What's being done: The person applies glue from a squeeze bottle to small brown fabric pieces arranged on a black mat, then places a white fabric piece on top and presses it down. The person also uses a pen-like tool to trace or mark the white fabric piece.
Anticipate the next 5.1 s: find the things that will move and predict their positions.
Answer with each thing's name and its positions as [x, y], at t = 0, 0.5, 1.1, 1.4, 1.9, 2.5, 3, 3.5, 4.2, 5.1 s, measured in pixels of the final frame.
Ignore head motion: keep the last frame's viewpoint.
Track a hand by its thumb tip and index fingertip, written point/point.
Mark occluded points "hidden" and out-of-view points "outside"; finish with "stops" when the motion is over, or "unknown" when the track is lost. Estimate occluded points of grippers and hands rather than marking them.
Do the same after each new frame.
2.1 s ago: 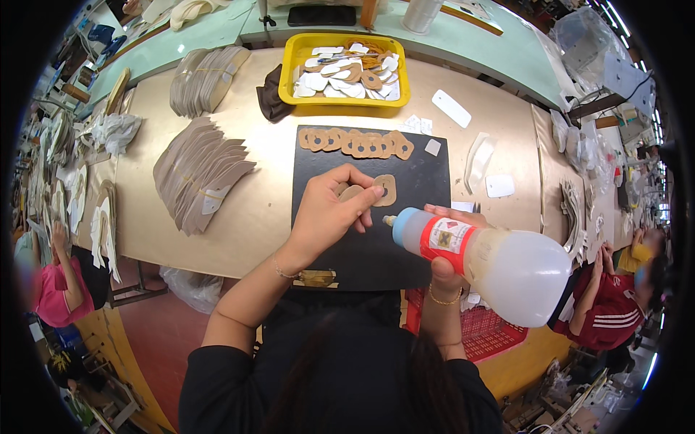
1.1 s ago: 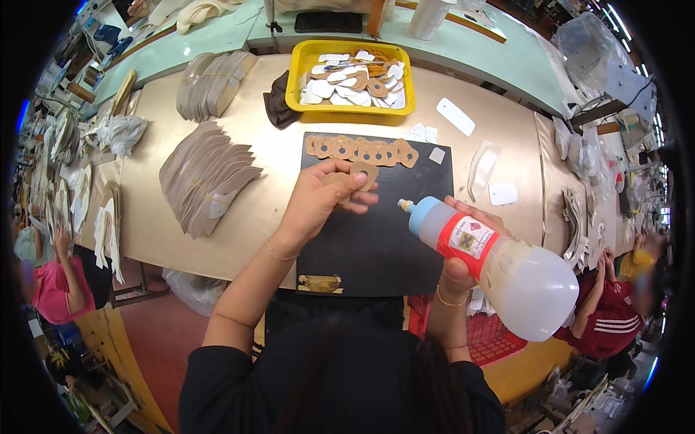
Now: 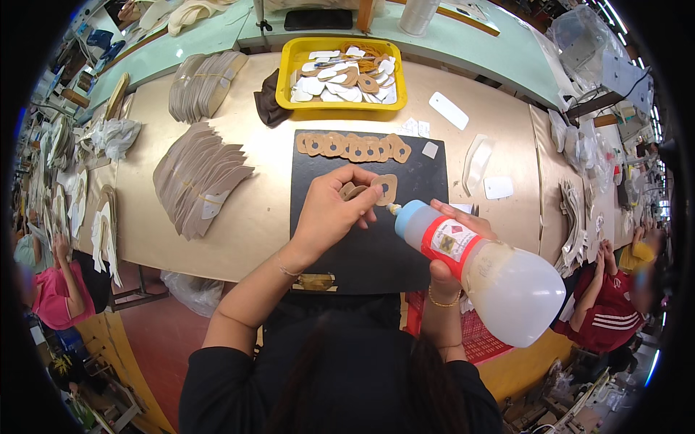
glue squeeze bottle with red label and blue cap: [481, 264] [480, 254] [486, 251] [491, 246] [502, 244] [485, 249] [487, 257] [485, 254] [487, 251] [491, 213]
small brown piece with hole: [383, 190] [387, 195] [392, 196] [390, 170] hidden hidden hidden hidden hidden hidden
small brown piece with hole: [353, 193] [353, 196] [358, 197] [364, 190] [372, 178] [389, 197] [391, 190] [391, 190] [359, 149] hidden
left hand: [383, 188]/[378, 185] [384, 194]/[382, 189] [389, 195]/[386, 191] [390, 168]/[384, 169] [375, 172]/[378, 169] [395, 194]/[392, 187] [389, 188]/[382, 190] [388, 188]/[380, 186] [359, 150]/[352, 147] [387, 163]/[375, 151]
right hand: [416, 277]/[464, 213] [422, 260]/[452, 205] [438, 263]/[455, 210] [456, 264]/[461, 212] [465, 254]/[483, 200] [425, 255]/[472, 193] [432, 267]/[464, 203] [431, 260]/[457, 207] [443, 262]/[463, 210] [486, 228]/[461, 196]

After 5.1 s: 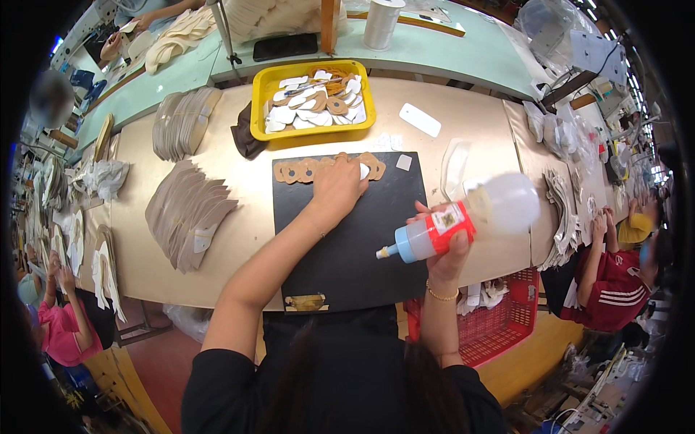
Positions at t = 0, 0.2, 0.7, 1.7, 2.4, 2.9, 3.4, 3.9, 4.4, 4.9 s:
glue squeeze bottle with red label and blue cap: [467, 217] [437, 190] [437, 196] [454, 214] [467, 219] [474, 232] [461, 261] [458, 261] [462, 266] [460, 261]
small brown piece with hole: hidden hidden hidden hidden hidden [355, 197] [364, 206] [369, 217] [365, 206] [367, 207]
left hand: [364, 180]/[351, 170] [354, 176]/[346, 174] [323, 158]/[321, 154] [334, 162]/[332, 166] [334, 169]/[322, 158] [344, 199]/[341, 189] [367, 209]/[366, 200] [372, 220]/[371, 210] [361, 204]/[361, 199] [364, 205]/[361, 202]
right hand: [463, 233]/[437, 204] [450, 189]/[410, 181] [431, 198]/[415, 184] [450, 224]/[430, 205] [466, 231]/[438, 212] [449, 246]/[455, 199] [398, 270]/[438, 202] [407, 274]/[434, 206] [407, 281]/[436, 217] [407, 275]/[431, 217]

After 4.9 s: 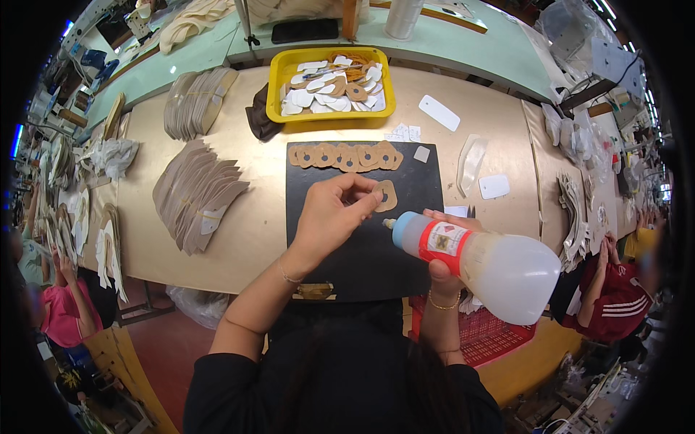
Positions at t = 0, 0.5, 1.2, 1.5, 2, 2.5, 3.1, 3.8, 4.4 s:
glue squeeze bottle with red label and blue cap: [476, 258] [474, 252] [472, 239] [493, 232] [572, 177] [442, 63] [430, 73] stops
small brown piece with hole: [383, 196] [386, 199] [326, 161] hidden hidden hidden hidden hidden hidden
left hand: [381, 194]/[378, 191] [382, 198]/[381, 193] [334, 156]/[329, 156] [314, 157]/[301, 159] [367, 222]/[372, 207] [368, 223]/[371, 212] [371, 223]/[373, 217] [375, 221]/[377, 214] [368, 222]/[370, 217]
right hand: [422, 269]/[450, 211] [417, 261]/[445, 205] [429, 258]/[448, 210] [472, 245]/[473, 203] [554, 168]/[566, 150] [471, 69]/[464, 49] [428, 74]/[427, 65] [438, 165]/[438, 145] [408, 229]/[437, 197]

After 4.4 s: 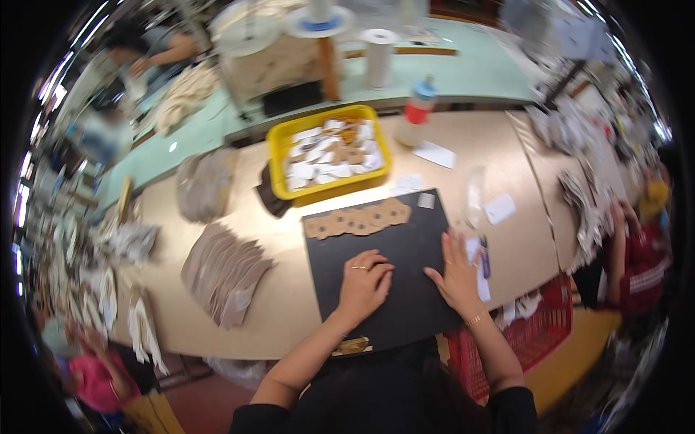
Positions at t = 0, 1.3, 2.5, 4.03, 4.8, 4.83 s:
right hand: [427, 270]/[448, 234] [444, 80]/[443, 86] [439, 71]/[441, 79] [452, 79]/[436, 88] [458, 249]/[451, 234] [457, 249]/[451, 233]

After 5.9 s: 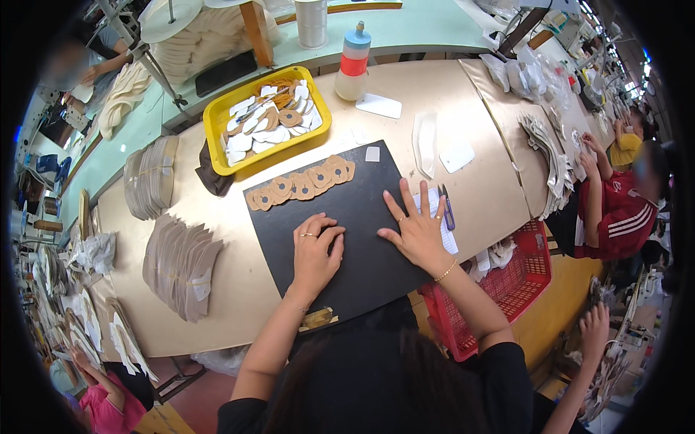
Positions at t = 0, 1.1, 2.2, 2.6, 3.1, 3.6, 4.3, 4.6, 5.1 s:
left hand: [340, 238]/[341, 231] [321, 231]/[327, 241] [313, 228]/[317, 220] outside/[95, 417] outside outside outside outside outside
right hand: [380, 229]/[388, 192] [378, 210]/[384, 187] [385, 197]/[380, 193] [379, 198]/[383, 207] stops

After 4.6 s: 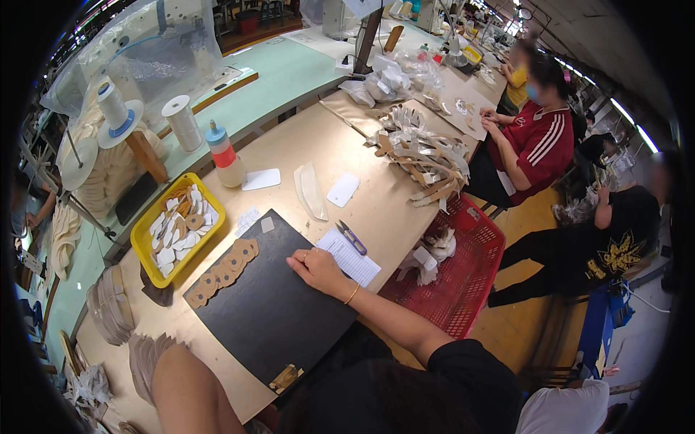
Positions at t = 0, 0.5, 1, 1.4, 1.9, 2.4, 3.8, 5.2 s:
banded bundle of taupe fabric pieces: [179, 376] [179, 376] [179, 376] [179, 376] [179, 376] [179, 376] [186, 375] [256, 328]
left hand: outside outside outside outside outside [320, 343]/[328, 327] [203, 387]/[188, 386] [275, 346]/[254, 320]
right hand: [290, 261]/[299, 265] [290, 261]/[299, 265] [289, 260]/[300, 265] [290, 261]/[300, 266] [293, 257]/[301, 263] [294, 249]/[300, 255] [248, 325]/[242, 324] [269, 331]/[271, 314]

